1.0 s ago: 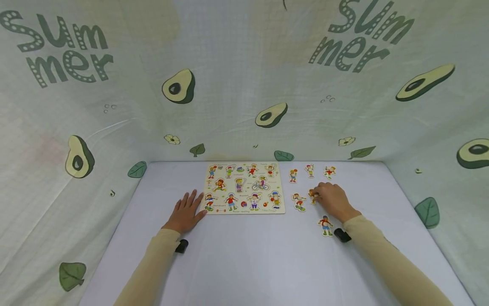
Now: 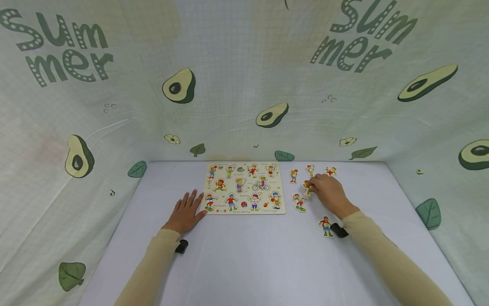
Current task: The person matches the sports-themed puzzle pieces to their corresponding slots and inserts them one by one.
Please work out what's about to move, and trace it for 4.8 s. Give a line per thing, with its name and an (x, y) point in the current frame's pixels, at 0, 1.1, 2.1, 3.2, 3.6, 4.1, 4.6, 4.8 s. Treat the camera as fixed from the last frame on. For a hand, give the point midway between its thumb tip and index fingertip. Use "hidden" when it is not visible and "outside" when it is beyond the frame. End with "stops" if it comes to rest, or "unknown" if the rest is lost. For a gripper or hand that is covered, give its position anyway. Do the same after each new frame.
yellow and orange runner puzzle piece: (309, 188) (262, 179) (225, 182) (217, 184) stops
right hand: (313, 188) (265, 179) (225, 184) (219, 185) (219, 185) (223, 186) (248, 186) (262, 187)

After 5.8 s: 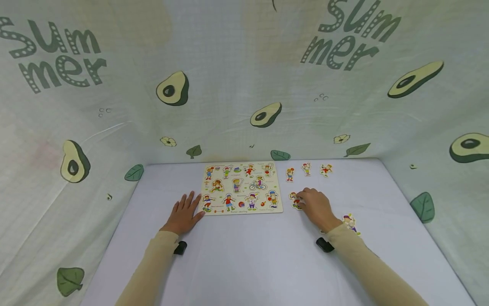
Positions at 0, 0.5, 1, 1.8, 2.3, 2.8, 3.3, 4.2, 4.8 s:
red and green skateboarder puzzle piece: (296, 201) (296, 200) (293, 198) (250, 199) (226, 201) (212, 201) (208, 201) stops
right hand: (301, 203) (298, 201) (297, 196) (250, 195) (225, 199) (212, 198) (209, 199) (208, 202) (238, 199)

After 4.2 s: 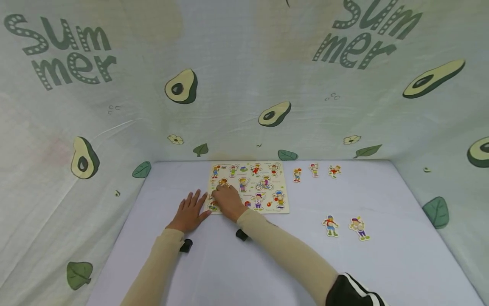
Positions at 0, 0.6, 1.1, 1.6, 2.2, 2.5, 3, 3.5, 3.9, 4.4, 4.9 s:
red and blue roller skater puzzle piece: (331, 225) (331, 225) (331, 225) (331, 225) (331, 225) (330, 225) (315, 216) (284, 203) (260, 200) (242, 199) (236, 200)
right hand: (215, 201) (245, 199) (292, 205) (327, 222) (334, 230) (334, 228) (317, 216) (285, 204) (261, 199) (242, 199) (234, 200)

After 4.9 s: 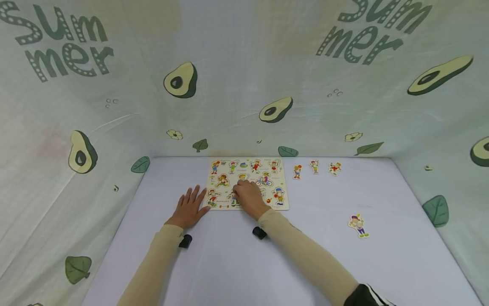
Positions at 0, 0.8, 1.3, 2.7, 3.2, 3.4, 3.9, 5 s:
purple and white athlete puzzle piece: (359, 225) (359, 225) (359, 225) (359, 225) (359, 225) (359, 224) (355, 222) (312, 198)
right hand: (233, 197) (233, 199) (252, 197) (356, 225) (363, 232) (364, 232) (361, 228) (313, 202)

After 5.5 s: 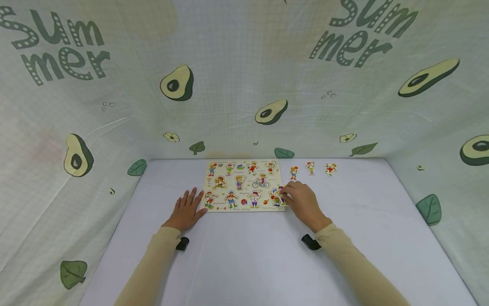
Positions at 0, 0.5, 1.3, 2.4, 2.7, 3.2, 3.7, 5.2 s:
purple and white athlete puzzle piece: (282, 196) (260, 197) (255, 199) stops
right hand: (283, 198) (260, 199) (253, 201) (254, 201) (255, 201) (293, 183) (332, 171) (336, 167)

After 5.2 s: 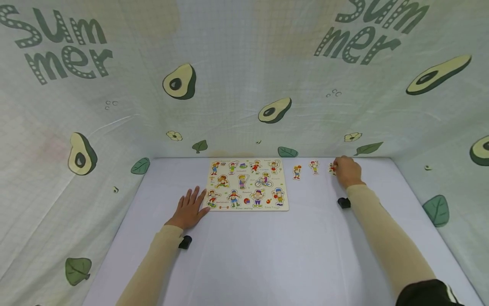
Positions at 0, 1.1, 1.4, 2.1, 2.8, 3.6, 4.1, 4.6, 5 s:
red soccer player puzzle piece: (334, 168) (311, 168) (293, 168) (267, 167) (257, 168) stops
right hand: (341, 166) (314, 165) (296, 166) (267, 164) (258, 164) (256, 165) (271, 163) (301, 164) (316, 168)

